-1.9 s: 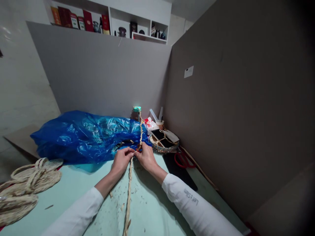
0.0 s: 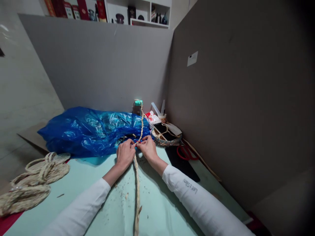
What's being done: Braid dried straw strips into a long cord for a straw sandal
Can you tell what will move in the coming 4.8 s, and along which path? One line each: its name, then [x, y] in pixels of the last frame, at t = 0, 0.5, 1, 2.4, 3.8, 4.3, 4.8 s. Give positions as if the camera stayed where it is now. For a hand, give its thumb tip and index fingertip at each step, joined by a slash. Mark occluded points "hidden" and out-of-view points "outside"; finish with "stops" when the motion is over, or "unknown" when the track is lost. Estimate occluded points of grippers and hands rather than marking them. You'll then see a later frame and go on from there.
braided straw cord: [135, 152] [137, 146] [130, 141] [134, 150] [134, 144] [129, 147] [130, 147]
small red tie: [136, 144] [137, 139] [136, 142] [139, 140] [133, 145] [128, 142] [129, 145]
left hand: [134, 143]/[136, 145] [135, 140]/[137, 140] [134, 125]/[134, 129] [139, 158]/[137, 161] [133, 147]/[133, 144] [133, 146]/[134, 148] [131, 142]/[133, 145]
right hand: [138, 145]/[142, 140] [139, 142]/[140, 138] [138, 145]/[135, 143] [140, 137]/[140, 140] [135, 143]/[133, 145] [130, 139]/[128, 140] [128, 142]/[130, 143]

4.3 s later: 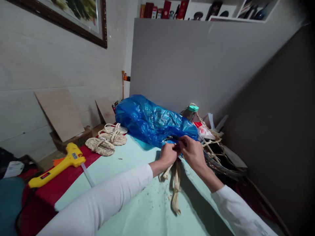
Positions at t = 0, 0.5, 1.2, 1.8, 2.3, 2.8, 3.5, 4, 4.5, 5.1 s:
braided straw cord: [177, 149] [178, 149] [181, 150] [181, 148] [175, 142] [177, 146] [177, 144] [182, 145] stops
small red tie: [178, 144] [178, 147] hidden hidden hidden [178, 151] [178, 149] [182, 149] stops
right hand: [182, 143]/[178, 142] [181, 144]/[181, 147] [185, 149]/[180, 144] [183, 147]/[180, 148] [184, 151]/[181, 152] [185, 156]/[180, 157] [180, 154]/[177, 154] [181, 151]/[183, 156] [182, 153]/[180, 154] [182, 153]/[180, 155]

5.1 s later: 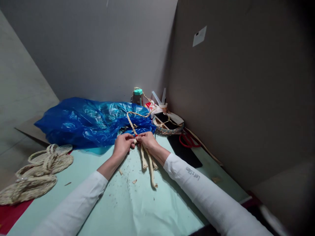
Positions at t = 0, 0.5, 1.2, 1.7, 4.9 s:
left hand: [134, 139]/[135, 139] [137, 140]/[137, 139] [137, 139]/[136, 136] [135, 134]/[135, 129] [136, 137]/[137, 134]
right hand: [136, 139]/[136, 141] [137, 139]/[135, 141] [136, 139]/[134, 139] [140, 141]/[137, 142] outside

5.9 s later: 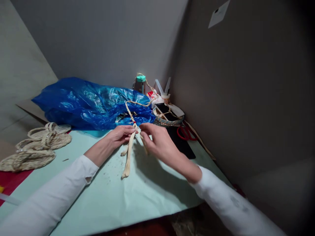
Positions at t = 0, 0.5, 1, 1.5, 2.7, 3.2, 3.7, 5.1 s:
left hand: [137, 132]/[137, 129] [141, 134]/[139, 132] [142, 136]/[138, 132] [139, 135]/[139, 132] [140, 133]/[138, 136] [140, 134]/[138, 136] [140, 133]/[138, 135] [139, 129]/[137, 132]
right hand: [143, 133]/[137, 131] [141, 131]/[138, 136] [139, 132]/[141, 137] [140, 134]/[138, 138] [141, 134]/[141, 138] [141, 136]/[140, 141] [140, 130]/[141, 135] [140, 135]/[141, 137]

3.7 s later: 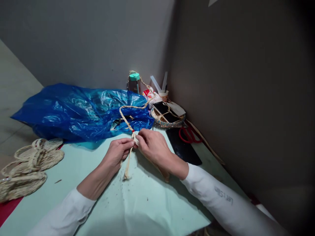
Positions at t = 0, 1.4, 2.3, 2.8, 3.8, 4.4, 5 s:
loose straw strip: [205, 140] [205, 140] [205, 140] [205, 140] [194, 130] [137, 164] [159, 152]
left hand: [137, 143]/[136, 144] [136, 139]/[134, 141] [139, 143]/[134, 153] [140, 146]/[137, 148] [137, 144]/[137, 146] [137, 142]/[134, 150] [137, 144]/[138, 145]
right hand: [138, 140]/[139, 144] [138, 144]/[139, 147] [141, 149]/[139, 149] [140, 152]/[142, 152] [188, 122]/[189, 126] [137, 141]/[143, 143] [144, 141]/[145, 139]

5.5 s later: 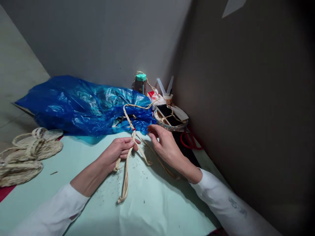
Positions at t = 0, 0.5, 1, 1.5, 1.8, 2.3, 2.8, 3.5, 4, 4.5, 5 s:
loose straw strip: [157, 156] [157, 161] [158, 168] [155, 167] [156, 167] hidden hidden hidden hidden hidden hidden
right hand: [150, 135]/[146, 131] [138, 141]/[140, 152] [139, 143]/[142, 151] [139, 146]/[140, 151] [140, 146]/[138, 155] [143, 153]/[142, 153] [144, 139]/[142, 144] [142, 146]/[144, 155] [141, 147]/[140, 157] [138, 146]/[139, 156] [144, 153]/[144, 156]

